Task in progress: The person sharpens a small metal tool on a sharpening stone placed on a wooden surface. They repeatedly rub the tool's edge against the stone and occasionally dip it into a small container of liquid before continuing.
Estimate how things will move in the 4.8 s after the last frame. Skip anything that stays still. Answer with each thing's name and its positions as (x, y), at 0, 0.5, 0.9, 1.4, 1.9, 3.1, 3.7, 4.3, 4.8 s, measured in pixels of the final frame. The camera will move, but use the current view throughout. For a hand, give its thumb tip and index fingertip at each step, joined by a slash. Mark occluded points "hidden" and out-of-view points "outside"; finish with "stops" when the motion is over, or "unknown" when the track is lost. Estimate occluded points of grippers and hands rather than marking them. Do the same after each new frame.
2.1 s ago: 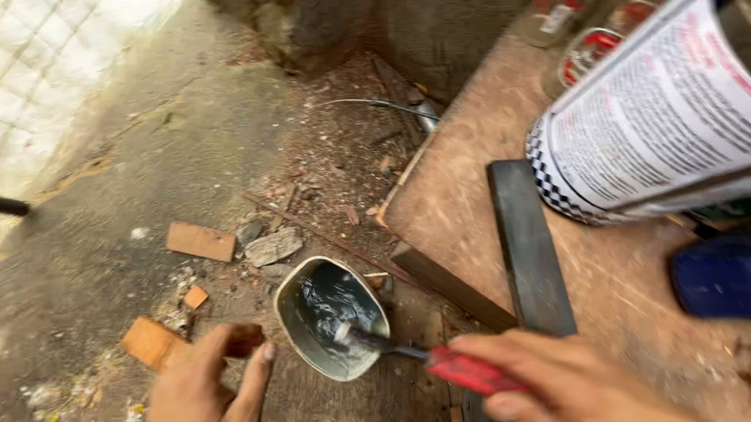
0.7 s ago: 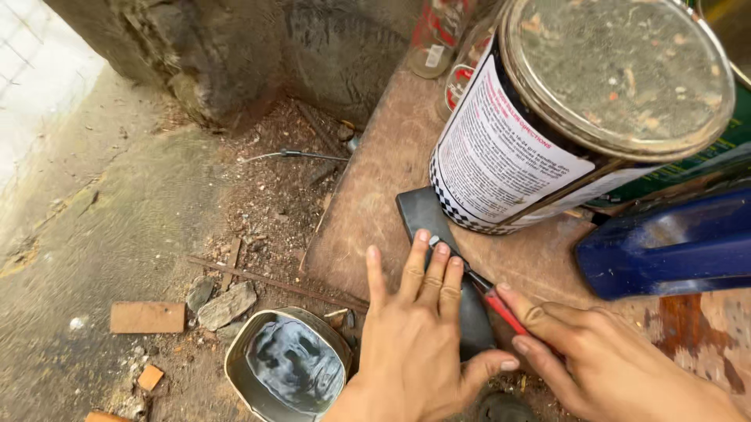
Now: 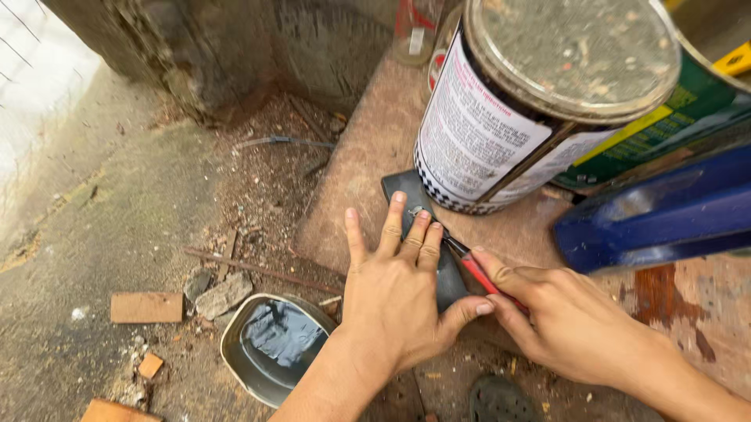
red-handled chisel: (468, 260) (454, 254) (513, 313) (520, 327) (498, 284) (496, 303) (488, 310) (374, 368) (314, 373)
left hand: (505, 318)/(434, 227) (481, 306)/(422, 225) (484, 384)/(446, 286) (510, 383)/(454, 276) (509, 343)/(436, 248) (500, 370)/(460, 281) (507, 368)/(455, 265) (245, 241)/(213, 201) (208, 293)/(204, 277)
right hand: (509, 322)/(489, 268) (499, 313)/(486, 243) (543, 331)/(505, 311) (552, 325)/(519, 294) (540, 308)/(493, 269) (528, 364)/(508, 297) (533, 367)/(506, 305) outside/(367, 361) (342, 400)/(323, 363)

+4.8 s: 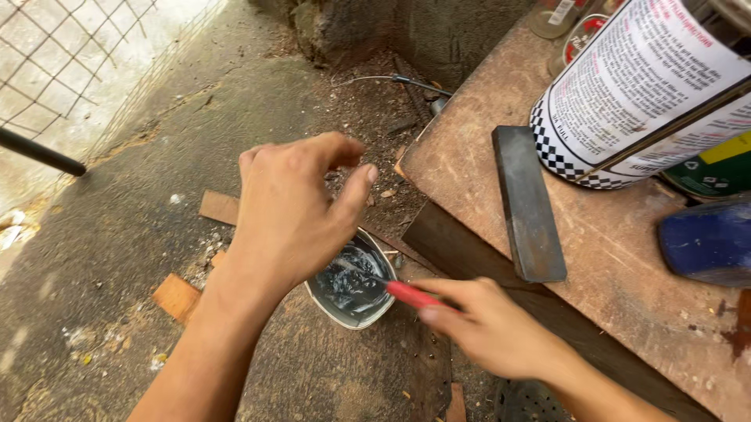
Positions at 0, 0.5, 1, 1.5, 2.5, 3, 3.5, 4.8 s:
red-handled chisel: (399, 291) (498, 317) (525, 319) (640, 280) (675, 261) (642, 267) (495, 314) (581, 312)
dark gray rectangular sharpening stone: (528, 204) (528, 204) (528, 204) (528, 204) (474, 188) (540, 244) (537, 203) (537, 203)
left hand: (367, 166)/(359, 157) (435, 263)/(419, 243) (409, 220)/(378, 234) (556, 285)/(547, 259) (463, 269)/(453, 258) (548, 335)/(539, 322) (410, 395)/(401, 366) (574, 349)/(548, 268)
right hand: (426, 316)/(405, 288) (557, 333)/(510, 321) (594, 351)/(551, 326) (687, 325)/(675, 278) (714, 322)/(697, 276) (687, 316)/(684, 272) (535, 358)/(513, 307) (598, 381)/(595, 319)

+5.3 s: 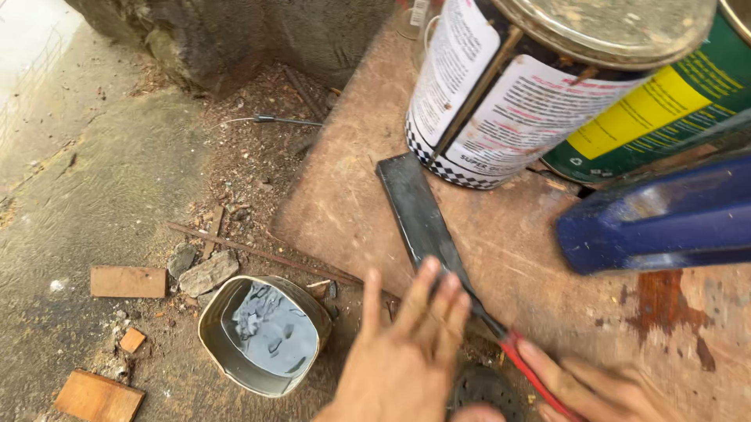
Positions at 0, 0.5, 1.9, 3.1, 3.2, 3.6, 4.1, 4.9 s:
red-handled chisel: (510, 343) (499, 316) (519, 349) (563, 367) (541, 387) (546, 372) (494, 295) (485, 260)
left hand: (470, 365)/(450, 286) (483, 361)/(451, 259) (472, 404)/(448, 280) outside/(479, 300) outside/(480, 298) outside/(468, 291) (497, 367)/(448, 258) (498, 327)/(452, 223)
right hand: (542, 391)/(518, 330) (554, 386)/(514, 316) (560, 389)/(517, 321) (573, 405)/(545, 340) (555, 396)/(520, 334) (549, 399)/(514, 328) (517, 339)/(489, 287) (512, 312)/(496, 266)

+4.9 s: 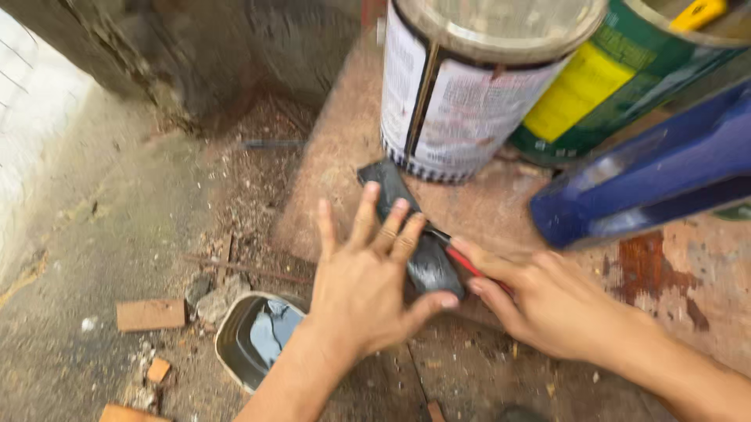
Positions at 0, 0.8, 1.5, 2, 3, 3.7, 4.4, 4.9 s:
red-handled chisel: (455, 252) (459, 271) (463, 255) (474, 274) (464, 263) (501, 313) (518, 352) (304, 385)
left hand: (465, 315)/(419, 220) (470, 346)/(419, 245) (468, 332)/(420, 232) (476, 353)/(419, 242) (473, 332)/(423, 235) (475, 362)/(441, 259) (505, 406)/(462, 277) (105, 287)/(96, 267)
right hand: (485, 299)/(465, 257) (489, 321)/(467, 279) (492, 305)/(475, 260) (501, 320)/(475, 269) (492, 304)/(472, 267) (508, 353)/(486, 294) (514, 373)/(495, 310) (336, 407)/(307, 362)

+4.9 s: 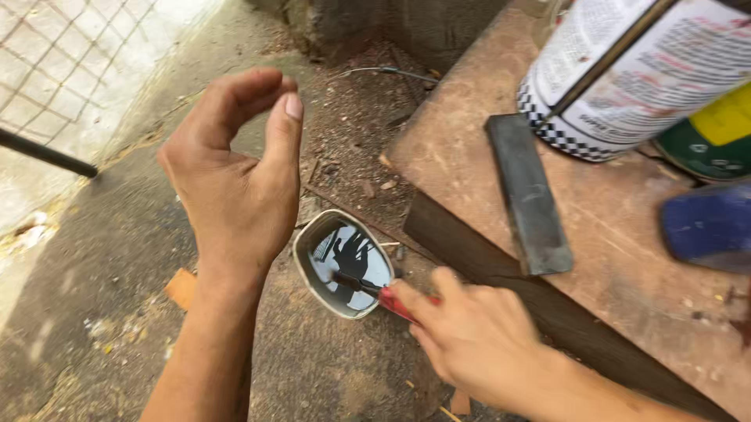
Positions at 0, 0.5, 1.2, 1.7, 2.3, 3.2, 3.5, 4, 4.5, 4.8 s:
red-handled chisel: (388, 298) (399, 280) (503, 350) (502, 366) (505, 375) (601, 289) (613, 286) (620, 294) (595, 258) (599, 260)
left hand: (301, 123)/(295, 105) (299, 180)/(289, 170) (467, 317)/(452, 328) (489, 328)/(469, 318) (507, 335)/(496, 332) (537, 335)/(558, 267) (586, 347)/(565, 259) (620, 349)/(564, 243) (615, 336)/(564, 231) (608, 341)/(560, 241)
right hand: (415, 326)/(395, 279) (423, 321)/(416, 288) (508, 371)/(528, 333) (544, 380)/(498, 371) (542, 386)/(497, 381) (637, 338)/(627, 290) (652, 338)/(623, 280) (637, 315)/(610, 266) (638, 310)/(616, 269) (640, 310)/(616, 267)

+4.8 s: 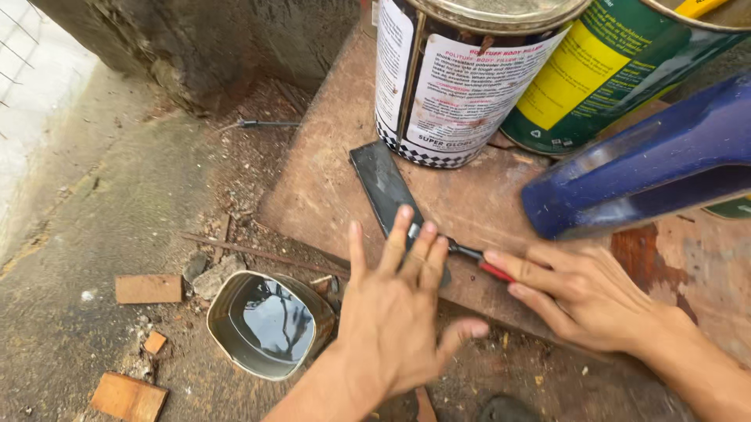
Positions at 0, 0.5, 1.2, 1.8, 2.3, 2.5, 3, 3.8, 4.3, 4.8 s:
red-handled chisel: (486, 263) (504, 295) (493, 273) (467, 253) (491, 296) (468, 257) (493, 314) (449, 347) (407, 370) (295, 304)
left hand: (487, 353)/(436, 260) (494, 365)/(444, 261) (483, 348)/(431, 238) (482, 369)/(431, 251) (469, 335)/(452, 243) (466, 338)/(433, 247) (464, 343)/(455, 257) (349, 350)/(336, 324) (272, 307)/(283, 332) (226, 285)/(211, 302)
right hand: (529, 303)/(500, 267) (522, 327)/(491, 284) (510, 307)/(483, 264) (511, 298)/(485, 257) (508, 298)/(478, 257) (503, 298)/(481, 255) (502, 321)/(476, 274) (491, 363)/(451, 358) (435, 368)/(402, 361) (298, 333)/(303, 324)

